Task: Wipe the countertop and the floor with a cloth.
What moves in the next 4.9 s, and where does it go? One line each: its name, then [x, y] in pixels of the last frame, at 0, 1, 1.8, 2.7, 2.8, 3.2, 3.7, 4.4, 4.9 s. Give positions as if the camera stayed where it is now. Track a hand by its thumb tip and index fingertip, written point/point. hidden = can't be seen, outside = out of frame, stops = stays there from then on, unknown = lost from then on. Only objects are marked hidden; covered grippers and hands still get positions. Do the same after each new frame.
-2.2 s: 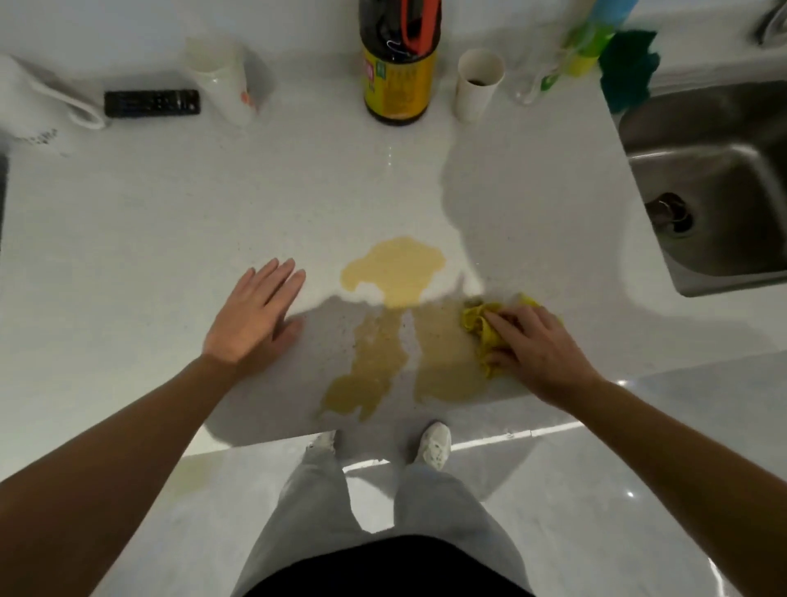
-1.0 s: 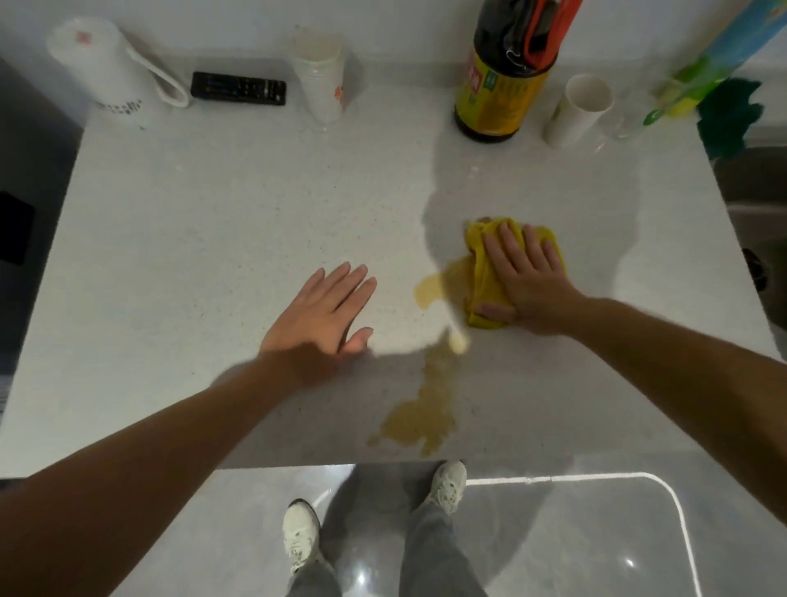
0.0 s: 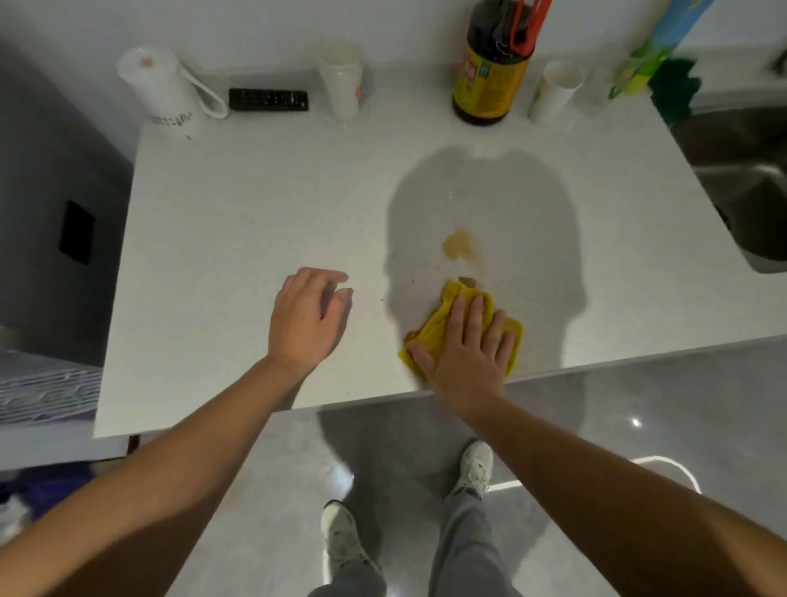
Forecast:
yellow cloth: [462, 335] [430, 229] [487, 258] [521, 221] [579, 259] [478, 321] [568, 297] outside outside
left hand: [342, 289]/[343, 279] [439, 264]/[435, 223] [497, 299]/[502, 245] [543, 254]/[536, 207] [581, 299]/[592, 255] [496, 356]/[487, 308] [582, 332]/[583, 302] outside outside
right hand: [413, 341]/[463, 302] [563, 294]/[576, 255] [573, 292]/[578, 258] [647, 279]/[648, 250] [679, 277]/[674, 246] [646, 279]/[635, 271] [629, 275]/[627, 278] [256, 591]/outside [139, 574]/[140, 590]

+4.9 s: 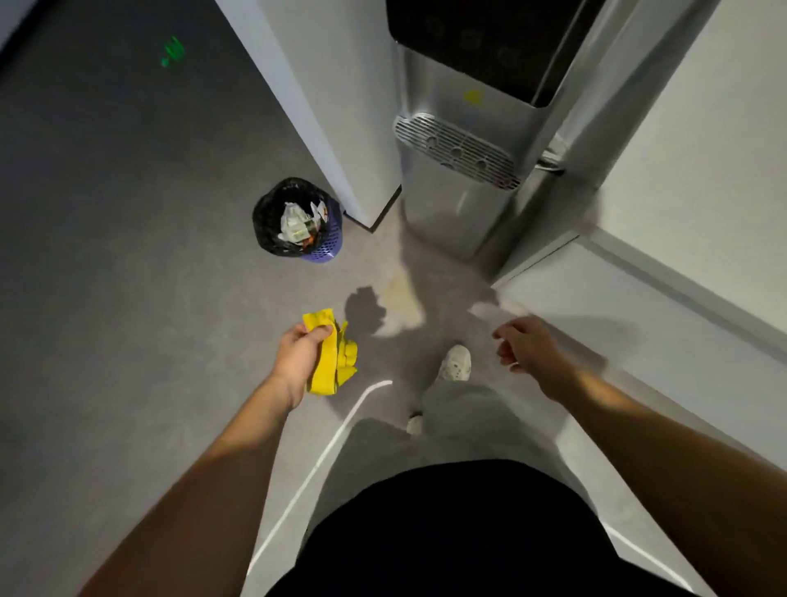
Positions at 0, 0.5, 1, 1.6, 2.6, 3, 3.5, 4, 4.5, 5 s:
yellow cloth: [330, 353] [308, 286] [348, 284] [373, 283] [408, 285] [386, 292] [413, 313] [373, 317] [437, 299] [369, 324]
left hand: [331, 334]/[333, 330] [318, 260]/[324, 269] unknown
right hand: [506, 332]/[497, 341] [433, 297]/[427, 303] [393, 317]/[388, 319] [434, 325]/[447, 322] [430, 326]/[450, 318] [425, 345]/[453, 322] [425, 344]/[454, 321] [426, 345]/[454, 322] [446, 351]/[472, 351] [437, 353]/[456, 352]

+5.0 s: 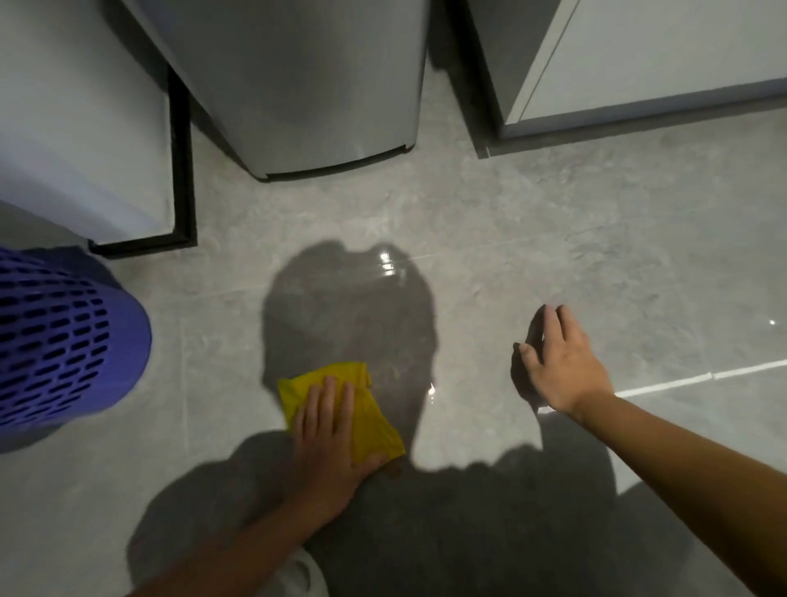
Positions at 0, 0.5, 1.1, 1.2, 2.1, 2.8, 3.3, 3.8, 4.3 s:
yellow cloth: [342, 416] [467, 326] [510, 389] [472, 414] [527, 312] [406, 432] hidden hidden hidden
left hand: [387, 455]/[350, 395] [511, 366]/[476, 299] [487, 442]/[530, 385] [456, 476]/[493, 410] [516, 366]/[549, 307] [431, 407]/[418, 410] unknown
right hand: [523, 344]/[551, 310] [574, 342]/[590, 311] [589, 352]/[598, 356] [571, 352]/[580, 357] [652, 359]/[644, 376] [613, 419]/[595, 445] unknown

